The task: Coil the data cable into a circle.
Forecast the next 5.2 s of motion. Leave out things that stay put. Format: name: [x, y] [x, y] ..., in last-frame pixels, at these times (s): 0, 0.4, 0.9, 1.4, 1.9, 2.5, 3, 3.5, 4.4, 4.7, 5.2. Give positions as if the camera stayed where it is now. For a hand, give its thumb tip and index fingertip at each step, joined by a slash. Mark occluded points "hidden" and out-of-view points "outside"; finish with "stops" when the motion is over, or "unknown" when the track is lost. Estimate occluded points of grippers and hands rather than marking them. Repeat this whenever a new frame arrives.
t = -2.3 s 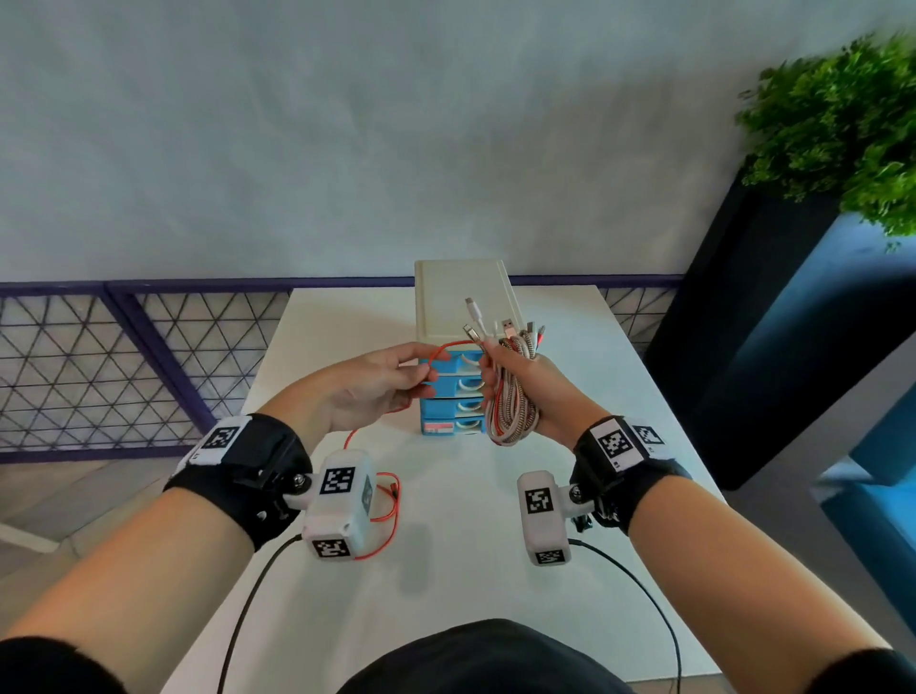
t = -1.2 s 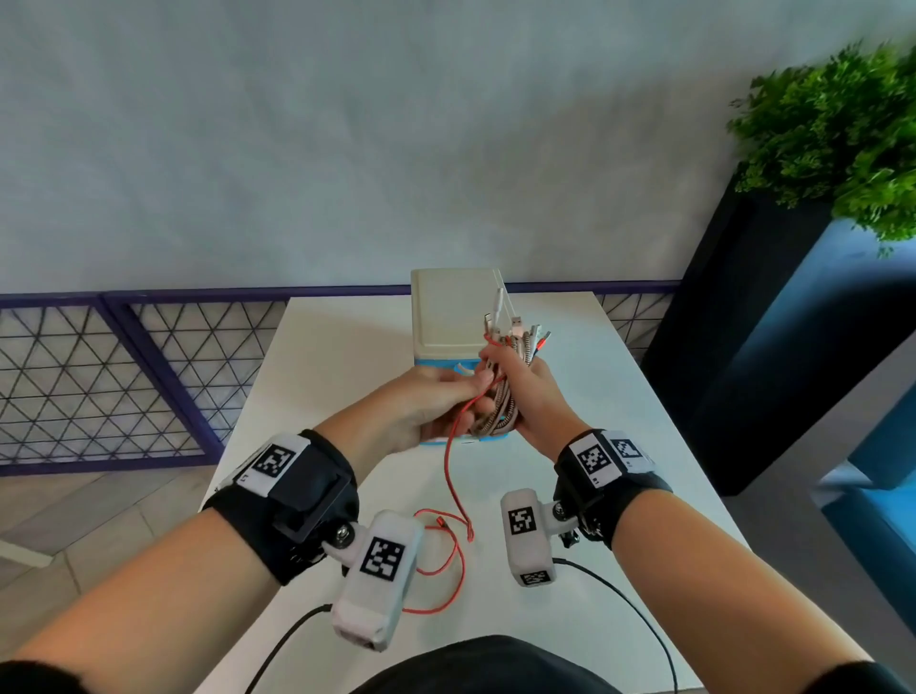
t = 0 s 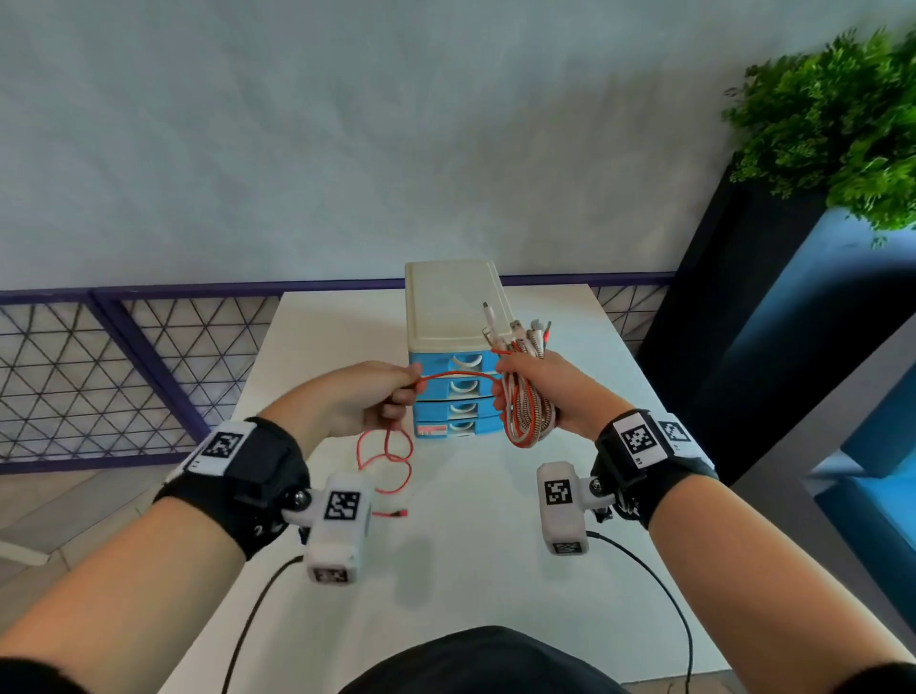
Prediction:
bundle of red and white data cables: [524, 393] [493, 394] [508, 375] [521, 372] [498, 396] [523, 387] [493, 378] [538, 349] [497, 386] stops
left hand: [423, 360]/[427, 387] [476, 364]/[482, 368] [485, 376]/[477, 402] [458, 422]/[457, 429] [469, 387]/[448, 369] [434, 388]/[448, 400] [495, 369]/[499, 377] [483, 410]/[477, 436] [467, 365]/[456, 374] [456, 355]/[440, 382] [496, 378]/[498, 389]
right hand: [496, 366]/[493, 376] [476, 336]/[457, 374] [494, 347]/[489, 357] [499, 344]/[492, 351] [463, 376]/[460, 379] [501, 372]/[503, 376] [482, 316]/[466, 362] [529, 320]/[533, 322] [462, 375]/[461, 373] [477, 369]/[477, 379] [477, 330]/[465, 378]

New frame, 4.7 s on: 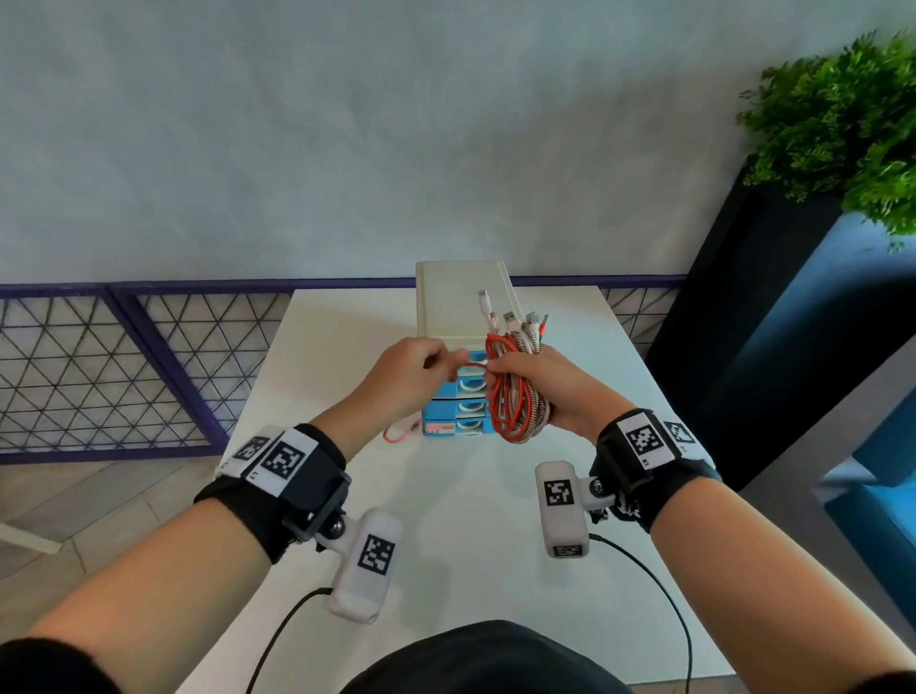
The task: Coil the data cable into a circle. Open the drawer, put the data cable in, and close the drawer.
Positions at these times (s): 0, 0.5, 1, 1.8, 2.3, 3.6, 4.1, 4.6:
bundle of red and white data cables: [515, 388] [509, 386] [533, 366] [503, 394] [499, 425] [466, 406] [459, 426] [465, 442]
left hand: [467, 353]/[451, 380] [507, 377]/[509, 387] [488, 389]/[476, 414] [470, 356]/[468, 361] [454, 397]/[505, 341] [447, 422]/[455, 413] [484, 451]/[485, 431] [484, 462]/[468, 459]
right hand: [487, 368]/[487, 378] [488, 328]/[475, 376] [518, 345]/[519, 350] [472, 380]/[466, 378] [460, 408]/[455, 408] [482, 416]/[474, 400] [472, 415]/[463, 400] [494, 431]/[487, 418]

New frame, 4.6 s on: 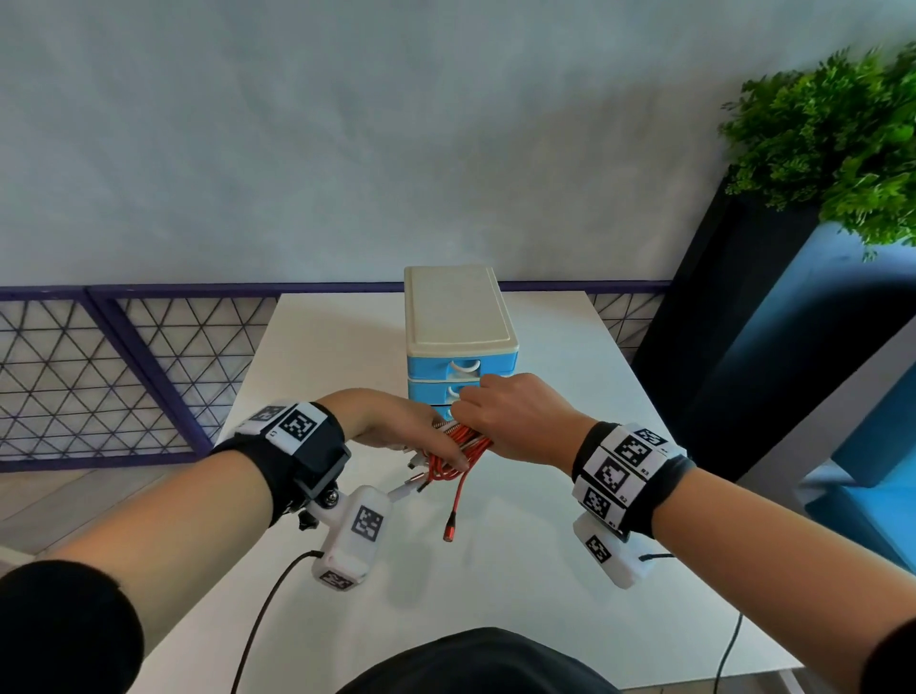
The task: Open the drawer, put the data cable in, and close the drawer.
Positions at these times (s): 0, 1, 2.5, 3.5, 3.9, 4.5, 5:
bundle of red and white data cables: [454, 449] [453, 445] [511, 341] [455, 377] stops
blue plastic drawer: [461, 368] [461, 368] [468, 388] [445, 415] stops
left hand: [473, 470]/[457, 467] [460, 459]/[461, 452] [436, 399]/[428, 349] [420, 373]/[425, 372] [420, 368]/[423, 370] [430, 360]/[434, 359] [442, 365]/[431, 369]
right hand: [483, 438]/[476, 425] [472, 429]/[470, 420] [528, 377]/[521, 356] [471, 390]/[483, 383] [473, 396]/[487, 382] [474, 401]/[494, 376] [434, 403]/[489, 367]

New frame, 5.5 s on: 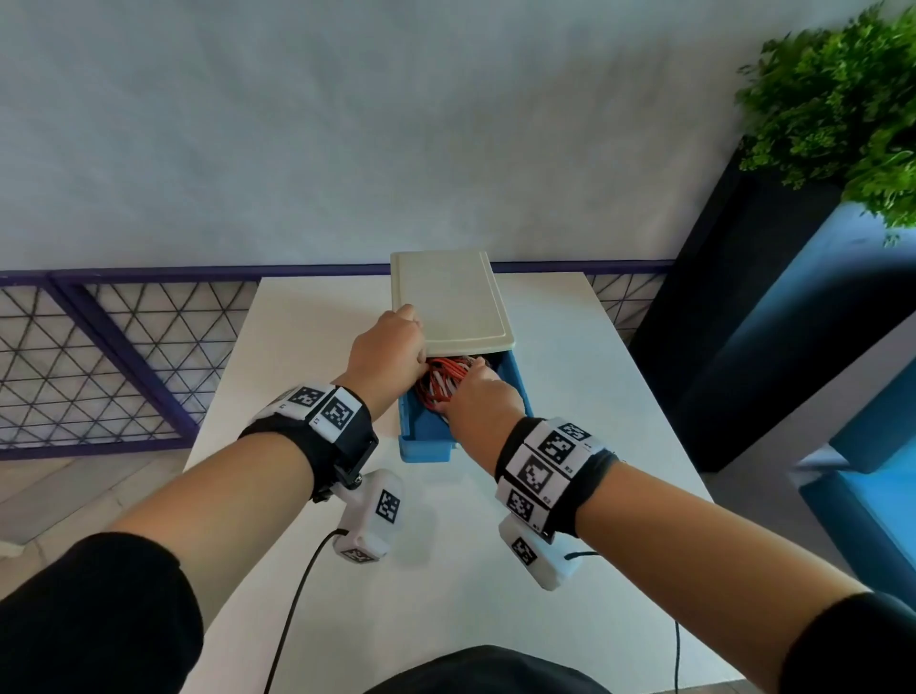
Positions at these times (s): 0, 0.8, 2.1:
blue plastic drawer: [437, 421] [451, 423] [452, 366]
left hand: [425, 366]/[418, 370] [442, 439]/[442, 335] [418, 344]/[436, 347]
right hand: [451, 402]/[452, 364] [465, 413]/[457, 379] [489, 363]/[467, 348]

